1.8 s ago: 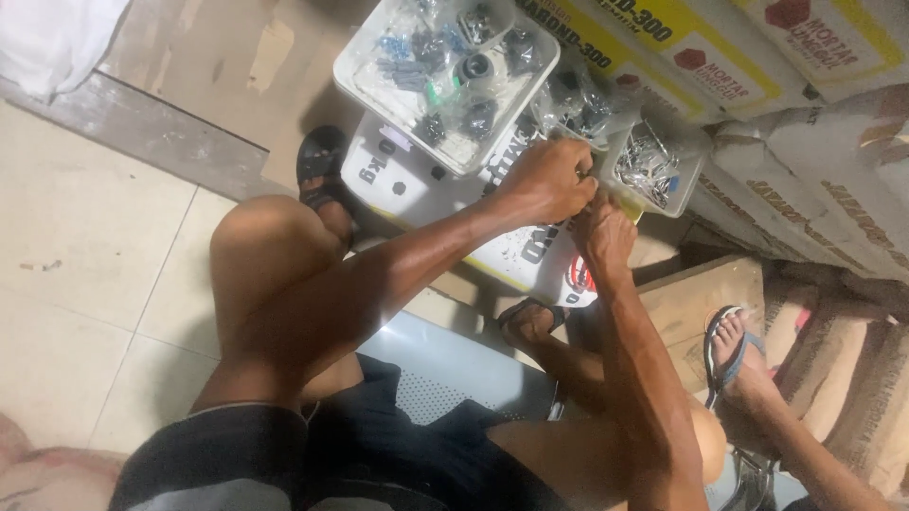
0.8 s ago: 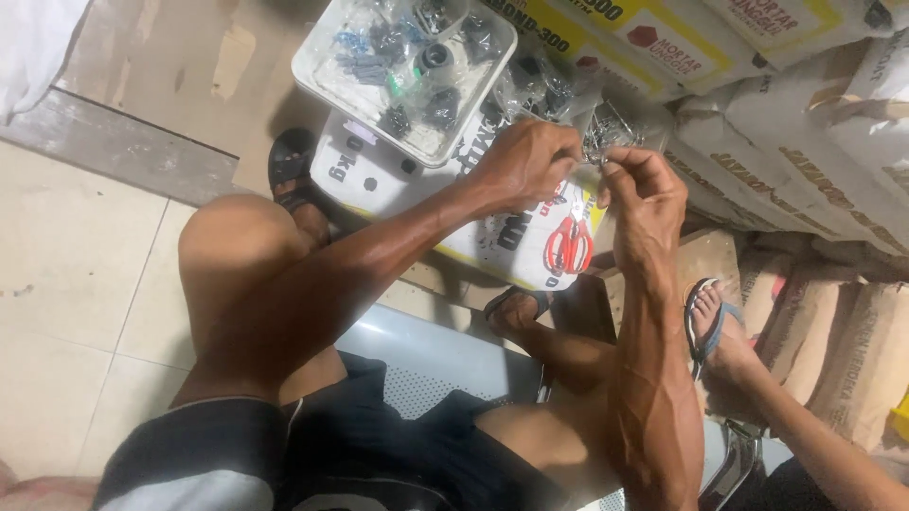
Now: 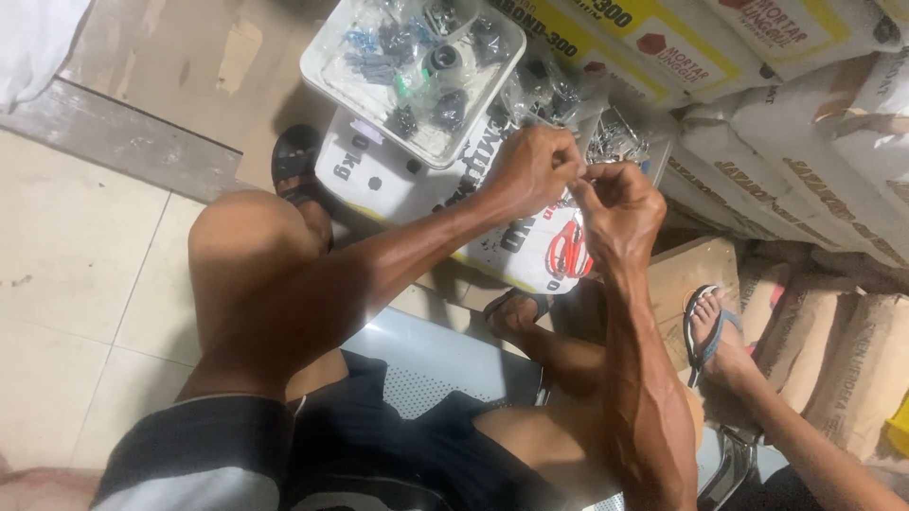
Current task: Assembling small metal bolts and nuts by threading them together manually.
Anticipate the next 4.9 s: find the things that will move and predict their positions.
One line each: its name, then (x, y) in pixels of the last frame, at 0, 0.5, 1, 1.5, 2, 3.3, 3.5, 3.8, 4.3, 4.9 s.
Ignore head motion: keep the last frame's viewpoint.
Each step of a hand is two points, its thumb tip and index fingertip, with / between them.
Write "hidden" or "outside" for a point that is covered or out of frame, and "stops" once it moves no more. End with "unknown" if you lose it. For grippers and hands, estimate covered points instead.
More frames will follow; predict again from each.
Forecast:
left hand: (573, 169)/(570, 177) (524, 174)/(525, 171) (522, 158)/(521, 165) (559, 167)/(565, 161) (574, 153)/(580, 150) (573, 174)/(577, 180) (562, 144)/(567, 146) (566, 147)/(567, 149) stops
right hand: (578, 180)/(586, 178) (581, 199)/(583, 187) (552, 206)/(554, 205) (584, 167)/(584, 168) (598, 173)/(591, 175) (580, 167)/(575, 167) (551, 199)/(549, 198) (536, 186)/(546, 181) (519, 194)/(533, 179) (506, 185)/(508, 177)

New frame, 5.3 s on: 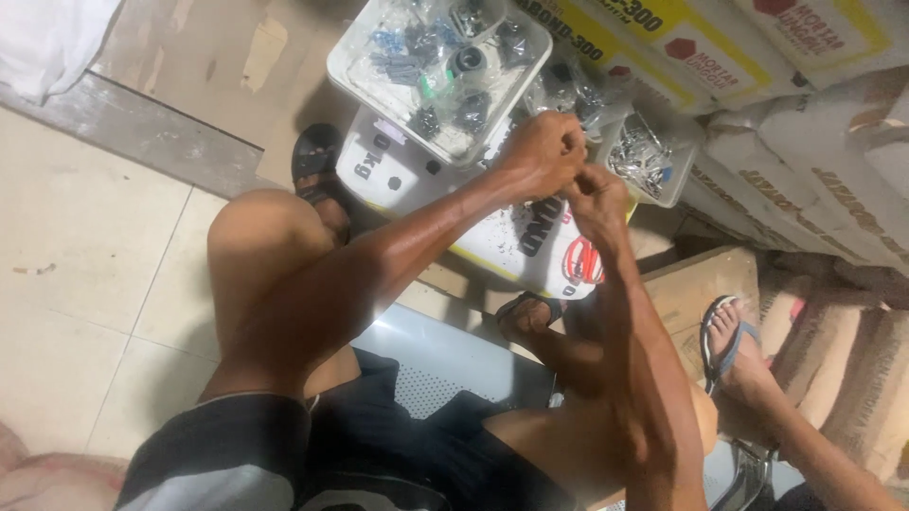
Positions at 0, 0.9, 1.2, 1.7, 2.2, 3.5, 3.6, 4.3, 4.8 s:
small silver bolt: hidden hidden hidden hidden hidden (611, 189) (643, 197) (602, 205) (593, 190)
left hand: (582, 153)/(585, 153) (589, 178)/(599, 183) (606, 157)/(610, 155) (583, 140)/(592, 148) (552, 162)/(553, 168) (589, 198)/(607, 180) (607, 206)/(624, 208) (577, 208)/(570, 225) (583, 179)/(581, 190)
right hand: (555, 184)/(554, 172) (606, 184)/(614, 170) (627, 181)/(632, 171) (623, 182)/(633, 181) (570, 209)/(586, 207) (620, 199)/(617, 189) (652, 198)/(652, 187) (602, 212)/(605, 203) (591, 198)/(599, 191)

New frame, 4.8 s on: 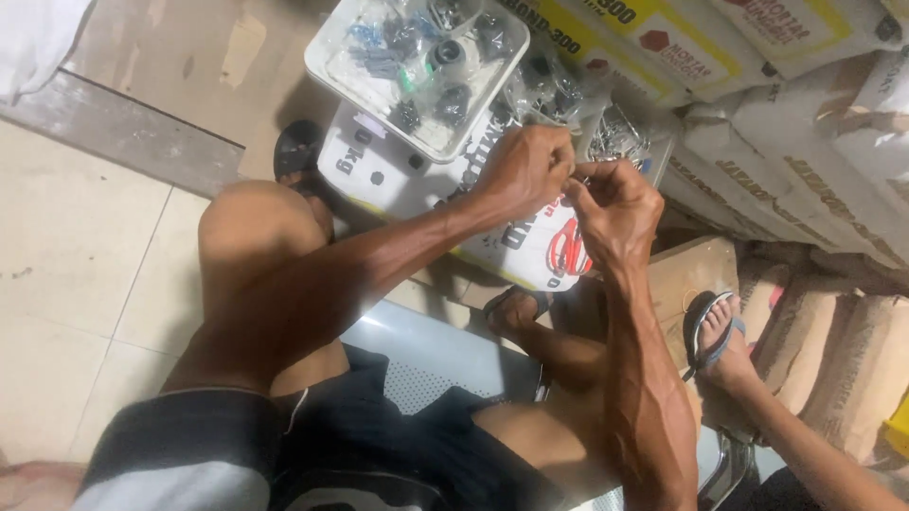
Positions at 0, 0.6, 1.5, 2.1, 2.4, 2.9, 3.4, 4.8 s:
small silver bolt: hidden hidden (590, 169) (589, 181) (594, 155) (569, 172) hidden hidden
left hand: (563, 164)/(561, 175) (507, 171)/(502, 167) (572, 177)/(586, 160) (573, 171)/(583, 183) (580, 145)/(573, 147) (536, 165)/(538, 156) (528, 155)/(523, 149) (545, 150)/(537, 151)
right hand: (570, 182)/(578, 175) (564, 200)/(571, 194) (592, 175)/(598, 161) (588, 191)/(595, 174) (596, 158)/(602, 154) (583, 182)/(586, 176) (555, 204)/(557, 192) (551, 172)/(553, 172)

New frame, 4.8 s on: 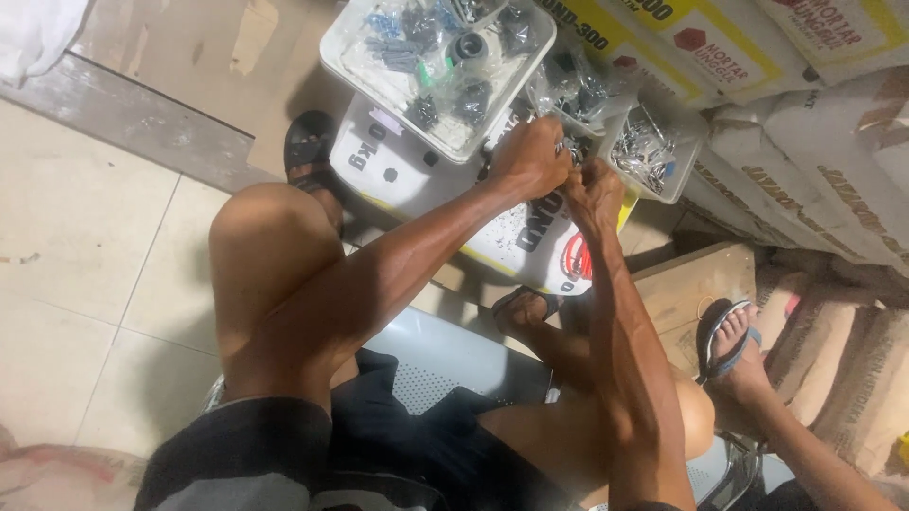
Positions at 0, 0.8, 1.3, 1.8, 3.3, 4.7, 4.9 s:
small silver bolt: hidden (643, 189) (608, 195) (610, 189) hidden hidden hidden
small silver bolt: hidden hidden hidden hidden hidden (606, 166) (592, 179)
left hand: (569, 155)/(561, 156) (606, 176)/(610, 184) (595, 191)/(599, 195) (604, 187)/(598, 195) (566, 145)/(568, 149) (599, 164)/(590, 172) (581, 171)/(581, 180)
right hand: (572, 176)/(572, 176) (646, 201)/(652, 187) (613, 205)/(618, 195) (608, 198)/(615, 201) (563, 187)/(568, 181) (606, 172)/(614, 159) (594, 188)/(599, 174)

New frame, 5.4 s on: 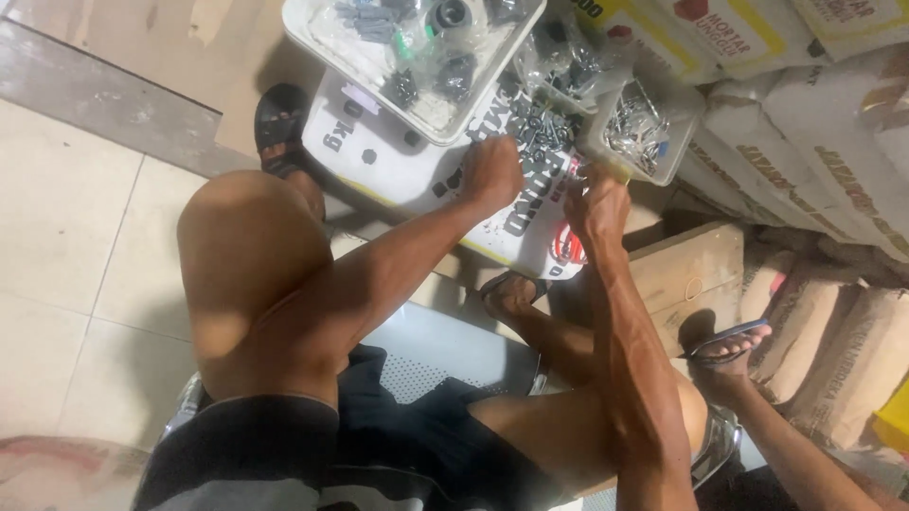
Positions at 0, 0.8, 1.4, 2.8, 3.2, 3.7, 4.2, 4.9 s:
small silver bolt: hidden (590, 140) (617, 169) hidden hidden hidden hidden hidden
small silver bolt: hidden hidden hidden hidden hidden (638, 167) (599, 158) (594, 165)
left hand: (511, 164)/(507, 164) (571, 156)/(574, 155) (585, 165)/(591, 172) (548, 126)/(541, 138) (558, 128)/(555, 138) (602, 160)/(604, 168) (581, 164)/(574, 170) (569, 155)/(563, 167)
right hand: (573, 182)/(572, 172) (583, 148)/(583, 144) (631, 176)/(624, 160) (547, 169)/(550, 170) (533, 165)/(540, 156) (650, 173)/(644, 158) (606, 163)/(606, 157) (603, 172)/(603, 164)

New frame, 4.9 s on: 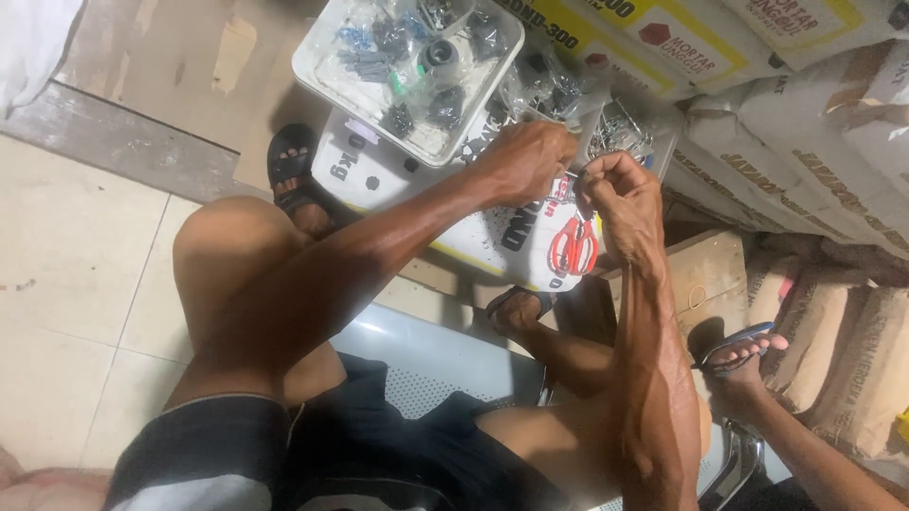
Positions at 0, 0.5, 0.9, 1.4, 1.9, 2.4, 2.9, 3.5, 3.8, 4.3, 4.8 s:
small silver bolt: (577, 175) (590, 154) (555, 179) hidden hidden hidden hidden hidden hidden hidden hidden
small silver bolt: hidden hidden hidden hidden hidden (601, 176) (600, 177) (603, 164) (563, 182) hidden hidden
left hand: (554, 167)/(549, 179) (576, 145)/(575, 147) (541, 150)/(540, 159) (511, 174)/(506, 168) (534, 166)/(533, 177) (570, 170)/(582, 170) (573, 166)/(574, 177) (595, 162)/(590, 168) (542, 147)/(546, 158) (535, 224)/(529, 227) (551, 202)/(542, 202)
right hand: (584, 180)/(584, 173) (593, 161)/(594, 151) (556, 187)/(562, 178) (555, 193)/(556, 186) (513, 152)/(508, 146) (606, 180)/(607, 172) (615, 186)/(617, 173) (606, 165)/(602, 166) (572, 189)/(582, 179) (556, 204)/(559, 192) (596, 304)/(600, 306)

